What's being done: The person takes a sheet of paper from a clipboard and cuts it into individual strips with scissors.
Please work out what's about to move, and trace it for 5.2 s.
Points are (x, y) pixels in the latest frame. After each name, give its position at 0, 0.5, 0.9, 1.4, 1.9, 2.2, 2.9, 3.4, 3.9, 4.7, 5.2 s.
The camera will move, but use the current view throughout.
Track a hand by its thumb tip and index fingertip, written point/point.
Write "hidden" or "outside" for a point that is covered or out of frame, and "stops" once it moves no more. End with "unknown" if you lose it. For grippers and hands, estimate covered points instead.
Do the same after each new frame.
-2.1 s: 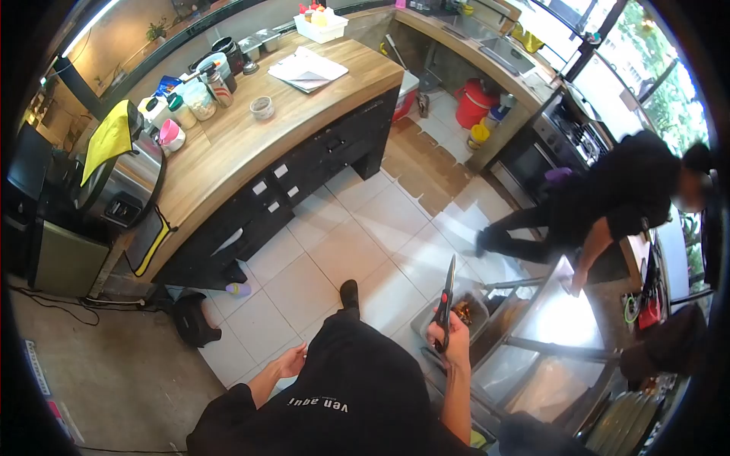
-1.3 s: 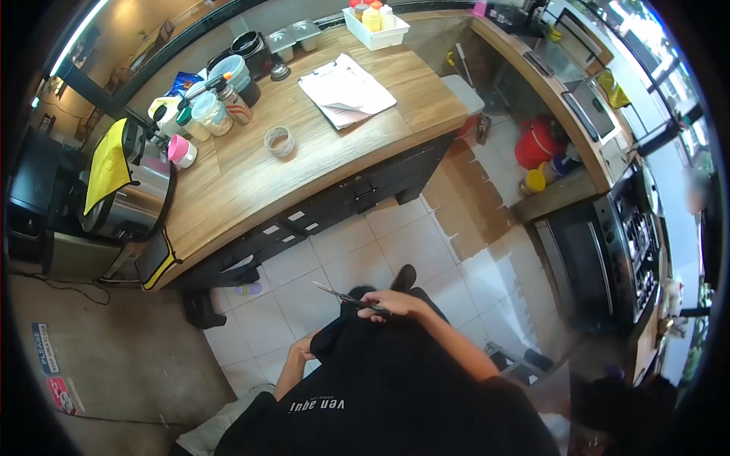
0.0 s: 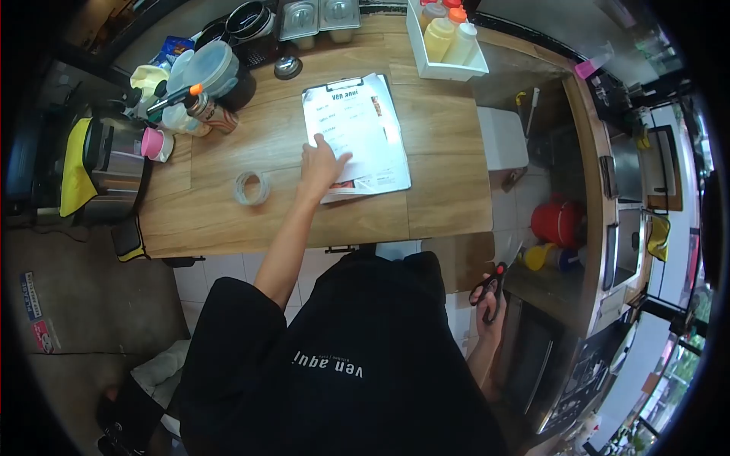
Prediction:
black-handled scissors: (496, 280) (491, 189) (489, 191) (443, 199) (429, 199) (423, 195) stops
white paper with handwritten sauce names: (351, 137) (354, 138) (388, 147) (375, 141) (371, 145) stops
left hand: (343, 153)/(321, 138) (346, 167)/(318, 141) (384, 167)/(370, 134) (381, 163)/(354, 140) (377, 167)/(349, 145) stops
right hand: (492, 292)/(489, 273) (489, 212)/(484, 197) (489, 210)/(480, 191) (445, 218)/(436, 207) (429, 211)/(429, 213) (423, 207)/(421, 209) stops

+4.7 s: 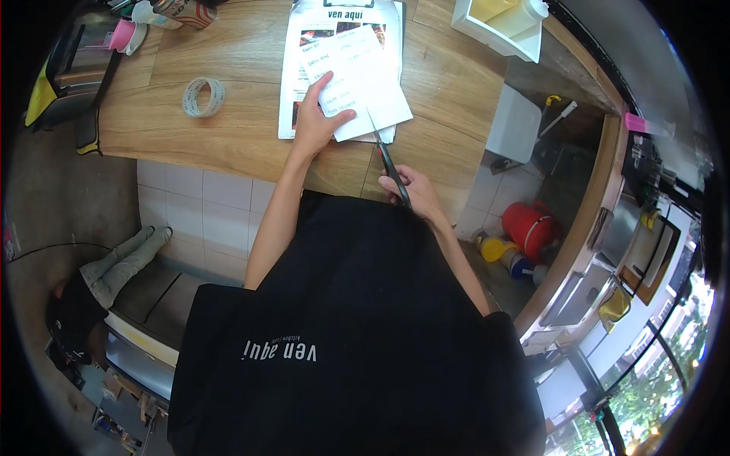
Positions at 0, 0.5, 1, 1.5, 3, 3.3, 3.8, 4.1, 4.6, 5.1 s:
black-handled scissors: (388, 162) (388, 162) (389, 160) (402, 162) (446, 177) (445, 174) (443, 180) (446, 182) (453, 177) (451, 175)
white paper with handwritten sauce names: (357, 83) (356, 83) (359, 93) (365, 82) (408, 56) (405, 56) (406, 50) (410, 54) (421, 58) (416, 68)
left hand: (355, 115)/(333, 78) (354, 114)/(333, 78) (355, 108)/(337, 79) (361, 108)/(347, 50) (413, 144)/outside (413, 149)/outside (374, 63)/outside (383, 85)/outside (396, 110)/outside (393, 130)/outside
right hand: (380, 178)/(383, 178) (379, 179)/(385, 178) (379, 179)/(383, 173) (383, 199)/(390, 172) (401, 241)/(420, 179) (399, 239)/(419, 178) (396, 237)/(420, 185) (399, 243)/(421, 188) (402, 231)/(427, 177) (406, 240)/(429, 185)

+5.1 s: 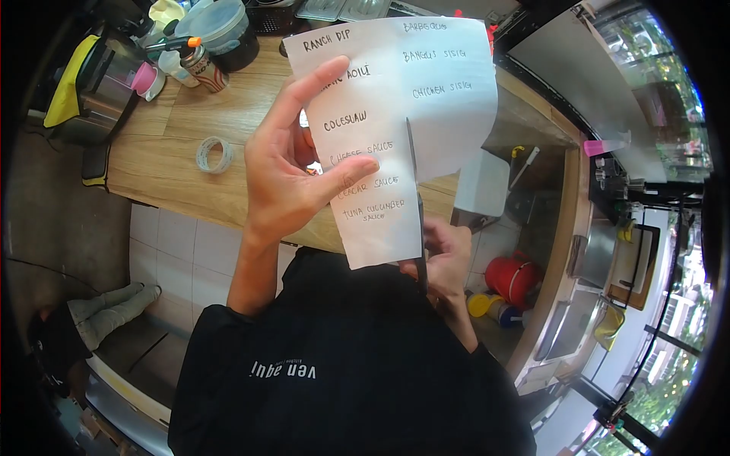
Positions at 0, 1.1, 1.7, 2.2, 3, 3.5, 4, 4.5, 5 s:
black-handled scissors: (420, 207) (419, 194) (402, 193) (393, 179) (383, 164) (366, 152) (339, 127) (331, 114) (323, 110)
white paper with handwritten sauce names: (386, 125) (382, 134) (347, 156) (337, 148) (331, 156) (317, 151) (299, 129) (292, 113) (285, 116)
left hand: (375, 159)/(339, 63) (374, 172)/(339, 71) (347, 199)/(312, 97) (339, 189)/(304, 90) (340, 188)/(310, 96) (326, 177)/(302, 100) (307, 138)/(287, 86) (299, 124)/(282, 76) (219, 48)/(224, 11)
right hand: (390, 262)/(404, 217) (385, 243)/(401, 207) (370, 241)/(382, 202) (361, 226)/(374, 192) (355, 213)/(368, 177) (345, 195)/(358, 171) (322, 161)/(334, 143) (316, 139)/(326, 125) (313, 151)/(317, 127)

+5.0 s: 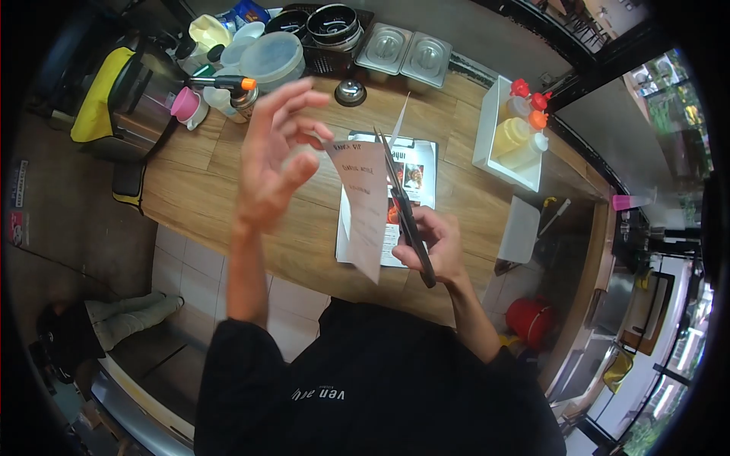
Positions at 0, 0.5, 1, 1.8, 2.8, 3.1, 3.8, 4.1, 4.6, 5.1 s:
black-handled scissors: (403, 205) (437, 225) (470, 250) (487, 291) (404, 314) (405, 308) (422, 324) (429, 335) (437, 342) (436, 337)
white paper with handwritten sauce names: (364, 205) (396, 228) (464, 315) (394, 241) (358, 243) (359, 252) (368, 290) (390, 289) (407, 302) (405, 301)
white paper strip with handwritten dish names: hidden hidden hidden (510, 232) (445, 301) stops
left hand: (320, 157)/(315, 92) (378, 176)/(455, 162) (455, 285)/(567, 209) (378, 198)/(415, 169) (341, 247)/(348, 225) (348, 262)/(362, 229) (362, 308)/(386, 268) (369, 318)/(393, 279) (383, 331)/(410, 290) (381, 329)/(409, 284)
right hand: (392, 248)/(395, 220) (413, 279)/(422, 239) (432, 327)/(455, 257) (460, 325)/(469, 292) (393, 345)/(399, 320) (397, 343)/(403, 307) (420, 369)/(421, 327) (430, 381)/(428, 336) (436, 389)/(435, 341) (432, 382)/(440, 340)

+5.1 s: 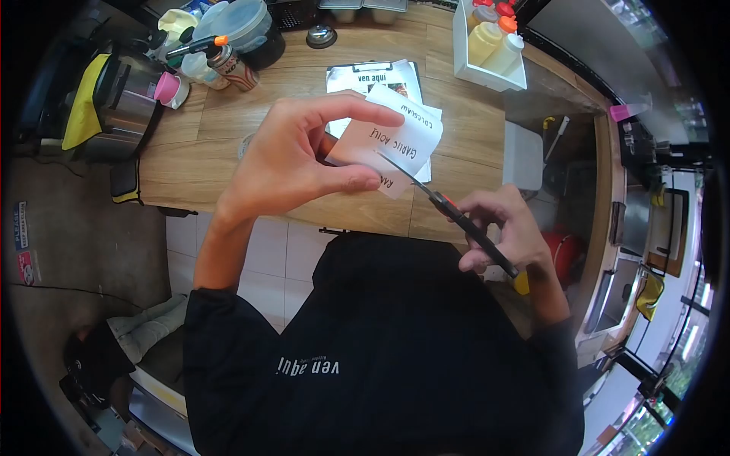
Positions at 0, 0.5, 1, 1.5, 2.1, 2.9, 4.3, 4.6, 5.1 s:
black-handled scissors: (449, 212) (448, 206) (443, 200) (438, 197) (466, 202) (441, 210) (452, 211) (451, 209) (445, 199)
white paper with handwritten sauce names: (392, 141) (395, 135) (408, 140) (412, 142) (376, 117) (352, 150) (389, 131) (391, 127) (399, 127)
left hand: (374, 184)/(392, 121) (376, 180)/(395, 117) (385, 182)/(408, 122) (388, 183)/(413, 124) (365, 160)/(375, 132) (354, 166)/(363, 136) (377, 185)/(405, 141) (377, 183)/(406, 140) (383, 182)/(415, 142)
right hand: (457, 270)/(456, 220) (454, 259)/(461, 214) (450, 259)/(452, 210) (444, 258)/(451, 208) (459, 239)/(466, 217) (445, 246)/(448, 219) (456, 262)/(455, 217) (455, 262)/(462, 219) (449, 256)/(460, 214)

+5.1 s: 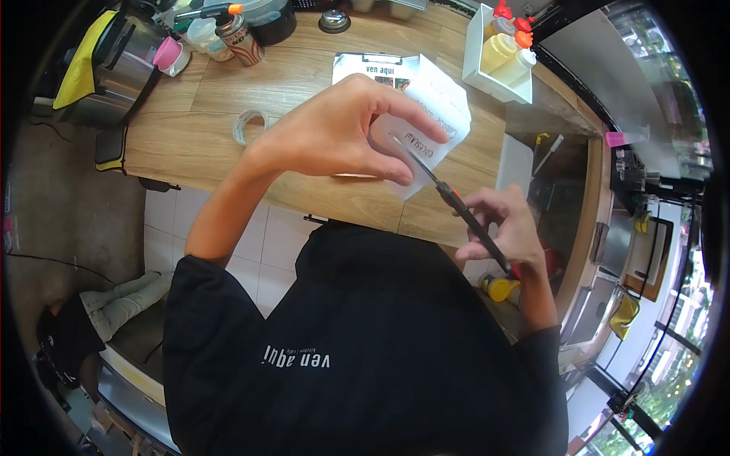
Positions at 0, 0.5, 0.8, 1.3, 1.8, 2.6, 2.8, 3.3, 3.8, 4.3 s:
black-handled scissors: (453, 199) (450, 191) (445, 185) (442, 183) (463, 200) (456, 212) (458, 212) (462, 209) (467, 209) (463, 199)
white paper with handwritten sauce names: (424, 121) (428, 117) (427, 110) (429, 112) (363, 108) (401, 100) (416, 103) (437, 107) (445, 102) (450, 100)
left hand: (400, 174)/(439, 138) (407, 169)/(445, 134) (404, 161)/(441, 127) (403, 166)/(439, 131) (366, 140)/(371, 120) (377, 164)/(393, 105) (386, 171)/(406, 108) (395, 171)/(427, 111) (408, 164)/(437, 108) (408, 163)/(442, 100)
right hand: (452, 256)/(464, 216) (448, 244)/(461, 207) (441, 233)/(455, 202) (442, 231)/(455, 202) (451, 232)/(462, 212) (456, 258)/(457, 216) (462, 262)/(458, 215) (467, 267)/(459, 214) (470, 265)/(465, 213) (463, 255)/(474, 212)

